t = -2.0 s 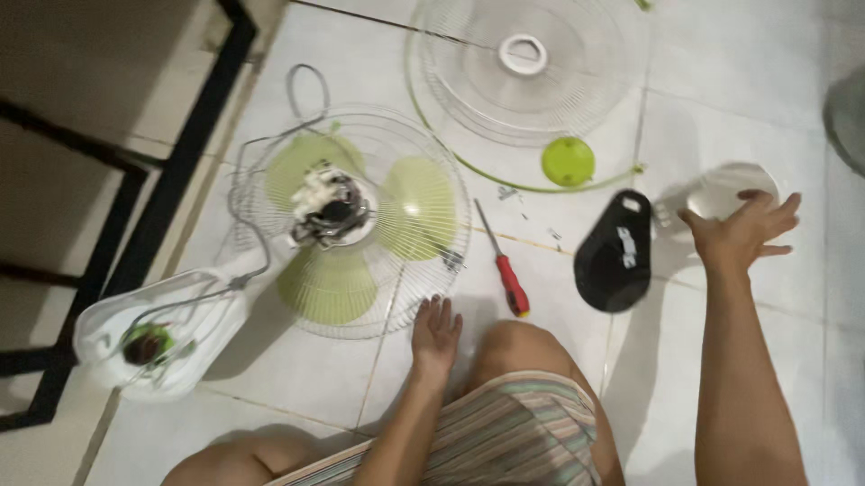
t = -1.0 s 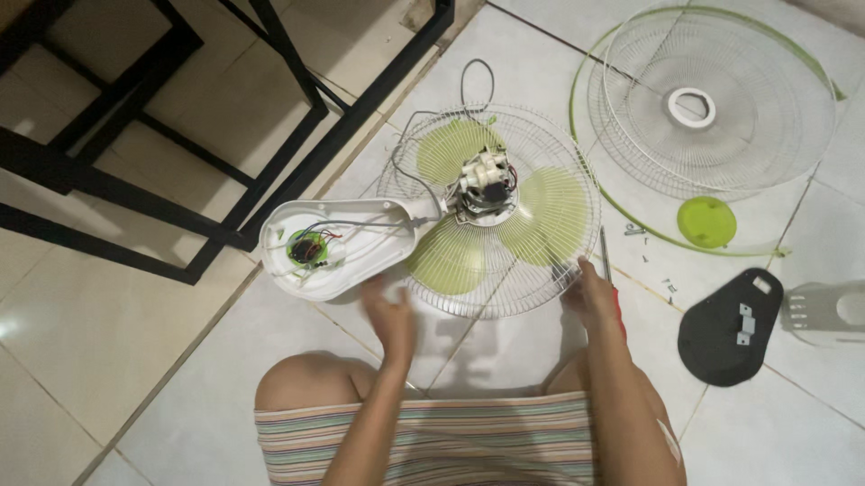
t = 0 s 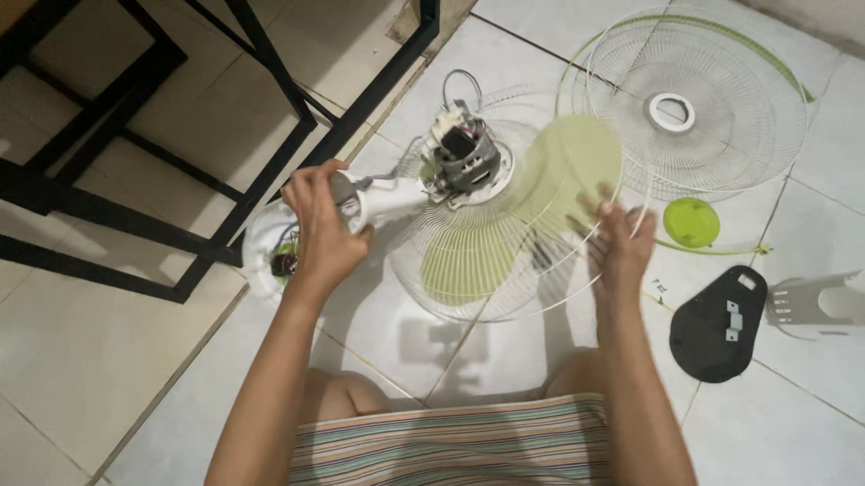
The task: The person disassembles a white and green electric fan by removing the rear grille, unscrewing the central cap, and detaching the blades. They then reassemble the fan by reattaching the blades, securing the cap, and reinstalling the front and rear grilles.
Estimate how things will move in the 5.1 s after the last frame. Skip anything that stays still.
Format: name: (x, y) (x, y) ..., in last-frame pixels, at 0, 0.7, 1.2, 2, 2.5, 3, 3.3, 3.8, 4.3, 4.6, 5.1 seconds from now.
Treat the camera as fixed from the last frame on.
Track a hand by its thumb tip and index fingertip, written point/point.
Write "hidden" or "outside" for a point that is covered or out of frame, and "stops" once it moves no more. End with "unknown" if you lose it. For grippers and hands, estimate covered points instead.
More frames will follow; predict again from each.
white and green electric fan: (466, 169) (515, 132) (519, 129) (433, 207) (386, 213) (371, 208) (362, 204) (372, 200) (361, 205) (361, 209) (375, 193)
round white logo cap: hidden hidden hidden hidden hidden (574, 217) (574, 217) (574, 217) (574, 217) (561, 228) (560, 254)
left hand: (371, 231)/(344, 165) (426, 250)/(383, 213) (502, 252)/(481, 226) (264, 251)/(293, 204) (261, 249)/(271, 226) (265, 251)/(281, 246) (305, 275)/(282, 263) (519, 253)/(537, 248) (524, 259)/(535, 245) (530, 254)/(515, 243) (534, 267)/(507, 259)
right hand: (610, 205)/(627, 215) (518, 32)/outside (421, 200)/(410, 94) (318, 321)/(319, 304) (513, 221)/(563, 180) (488, 225)/(502, 196) (475, 223)/(493, 200) (476, 216)/(496, 197) (531, 230)/(534, 197) (557, 256)/(563, 213) (550, 278)/(565, 235)

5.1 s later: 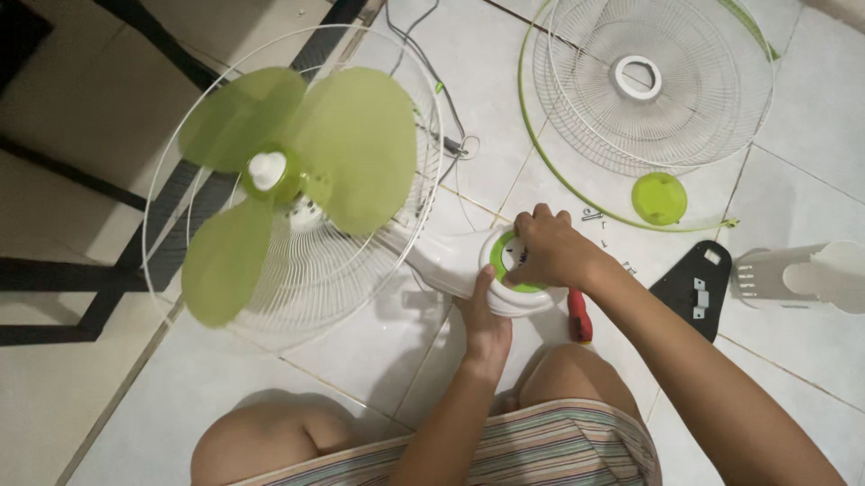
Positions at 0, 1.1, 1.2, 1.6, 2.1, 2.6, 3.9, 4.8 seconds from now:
white and green electric fan: (297, 196) (298, 191) (299, 192) (302, 194) (300, 197) (303, 195) (294, 197) (326, 187)
round white logo cap: (519, 257) (511, 300) (515, 300) (511, 304) (511, 313) (502, 317) (398, 326) (398, 326)
left hand: (491, 271)/(462, 258) (489, 308)/(501, 292) (494, 310)/(507, 293) (501, 316)/(507, 295) (499, 319)/(504, 302) (492, 324)/(502, 302) (484, 321)/(492, 300) (479, 369)/(446, 345)
right hand: (509, 285)/(524, 233) (519, 321)/(502, 272) (525, 320)/(501, 276) (533, 327)/(504, 286) (521, 316)/(484, 282) (550, 354)/(485, 296) (530, 331)/(504, 261) (388, 239)/(383, 221)

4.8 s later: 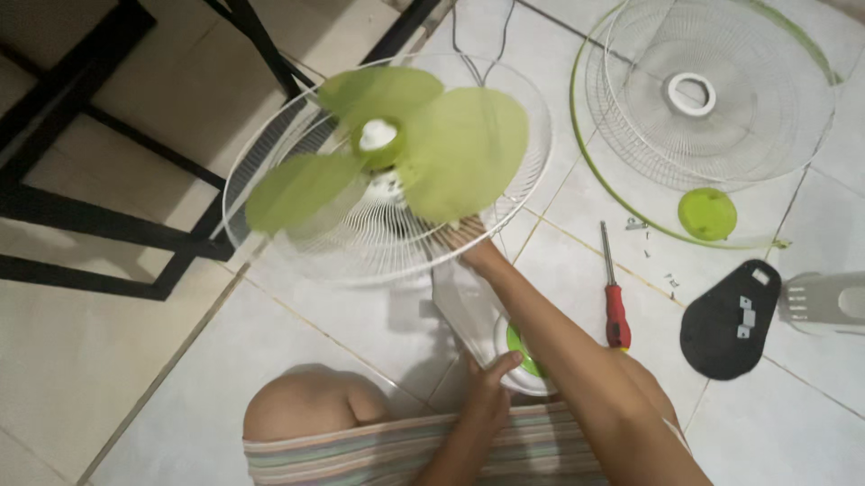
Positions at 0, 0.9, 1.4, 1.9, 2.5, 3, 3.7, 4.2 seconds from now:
white and green electric fan: (385, 175) (513, 137) (509, 134) (512, 131) (512, 137) (528, 136) (510, 138) (508, 134)
red-handled screwdriver: (612, 290) (612, 290) (612, 290) (607, 282) (543, 299) (536, 280) (551, 307) (535, 318)
left hand: (517, 361)/(483, 336) (456, 322)/(432, 297) (427, 285)/(408, 272) (427, 286)/(415, 269) (440, 281)/(445, 274) (442, 282)/(438, 269) (431, 284)/(428, 268) (437, 287)/(427, 264)
right hand: (435, 230)/(432, 213) (489, 188)/(491, 180) (572, 257)/(586, 248) (607, 290)/(606, 271) (583, 304)/(543, 290) (576, 304)/(531, 287) (561, 306)/(537, 298) (544, 318)/(534, 308)

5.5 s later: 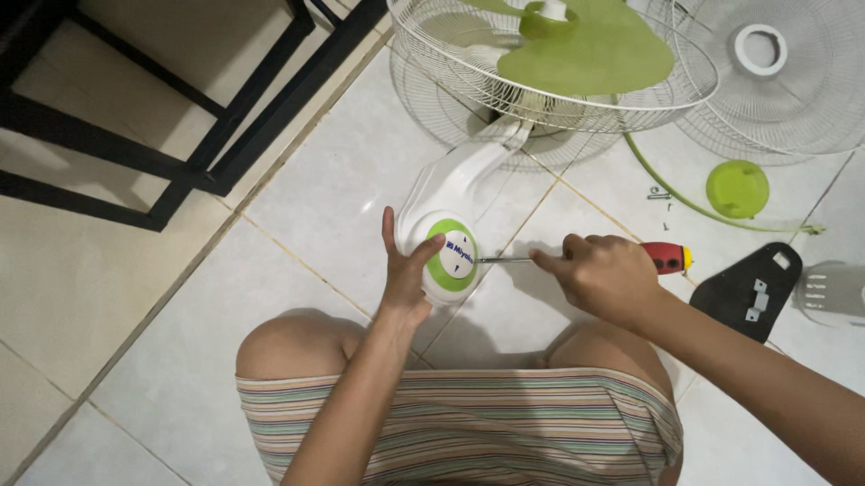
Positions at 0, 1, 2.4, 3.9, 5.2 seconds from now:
white and green electric fan: (541, 74) (541, 75) (539, 67) (525, 57) (532, 58)
red-handled screwdriver: (589, 258) (557, 275) (580, 272) (574, 271) (597, 265)
left hand: (440, 241)/(389, 213) (434, 237)/(392, 200) (432, 231)/(385, 205) (432, 229)/(382, 207) (437, 220)/(393, 204)
right hand: (565, 265)/(537, 254) (541, 277)/(536, 271) (554, 274)/(544, 267) (563, 274)/(559, 267) (456, 270)/(457, 218)

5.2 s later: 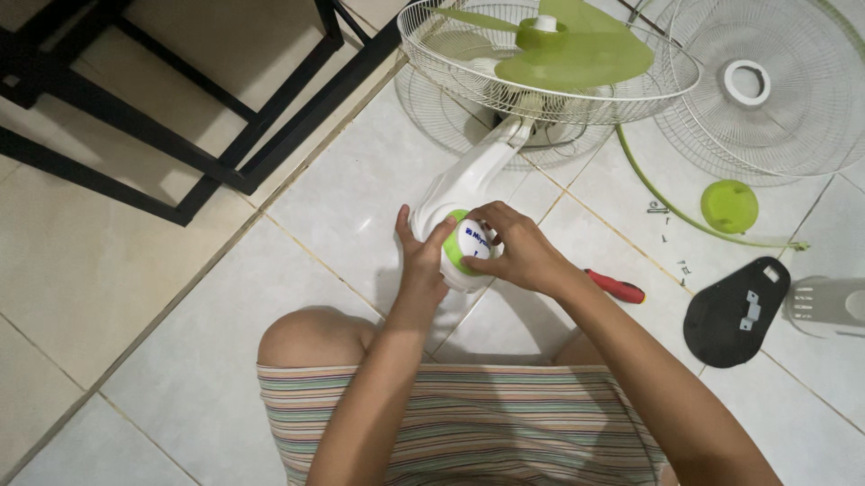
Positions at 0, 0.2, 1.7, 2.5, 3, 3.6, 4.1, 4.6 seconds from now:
white and green electric fan: (537, 78) (538, 77) (527, 74) (555, 65) (555, 65) (555, 65) (544, 65) (547, 63)
round white logo cap: (476, 240) (474, 240) (574, 220) (717, 254) (723, 249) stops
left hand: (449, 219)/(405, 206) (451, 223)/(404, 213) (444, 210)/(396, 184) (687, 271)/(710, 248) (675, 265)/(690, 222) (471, 231)/(454, 183) (431, 222)/(433, 196) (440, 215)/(433, 187)
right hand: (467, 265)/(469, 218) (464, 268)/(464, 213) (558, 241)/(568, 243) (722, 262)/(727, 256) (692, 257)/(703, 242) (489, 233)/(519, 187) (476, 275)/(468, 218) (508, 262)/(498, 206)

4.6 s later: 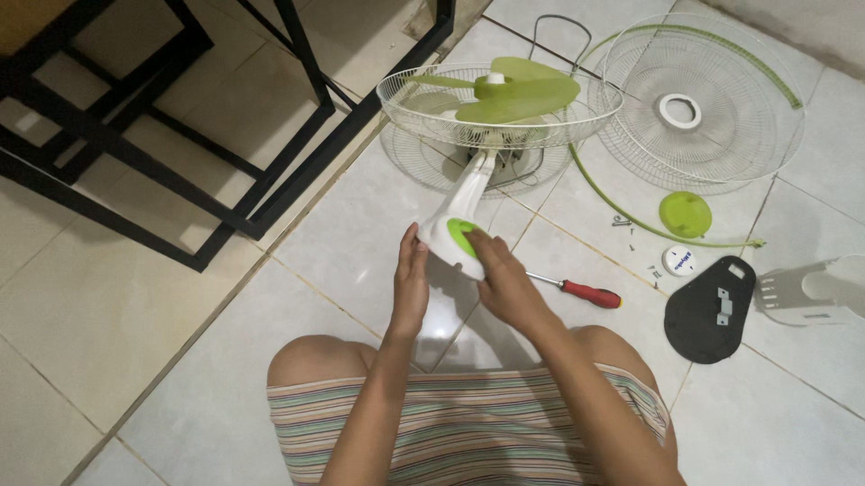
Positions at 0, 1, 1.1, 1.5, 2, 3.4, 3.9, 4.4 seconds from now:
white and green electric fan: (496, 119) (491, 123) (489, 122) (495, 136) (469, 186) (485, 168) (507, 146) (507, 146)
left hand: (421, 245)/(414, 224) (437, 262)/(394, 237) (437, 265)/(395, 237) (403, 268)/(370, 227) (317, 267)/(277, 232) (421, 159)/(393, 137) (452, 149)/(431, 99) (669, 147)/(705, 127)
right hand: (485, 278)/(469, 230) (614, 117)/(583, 138) (619, 109)/(578, 113) (612, 157)/(597, 161) (540, 268)/(539, 242) (659, 195)/(674, 165) (679, 190)/(675, 191) (726, 163)/(723, 155)

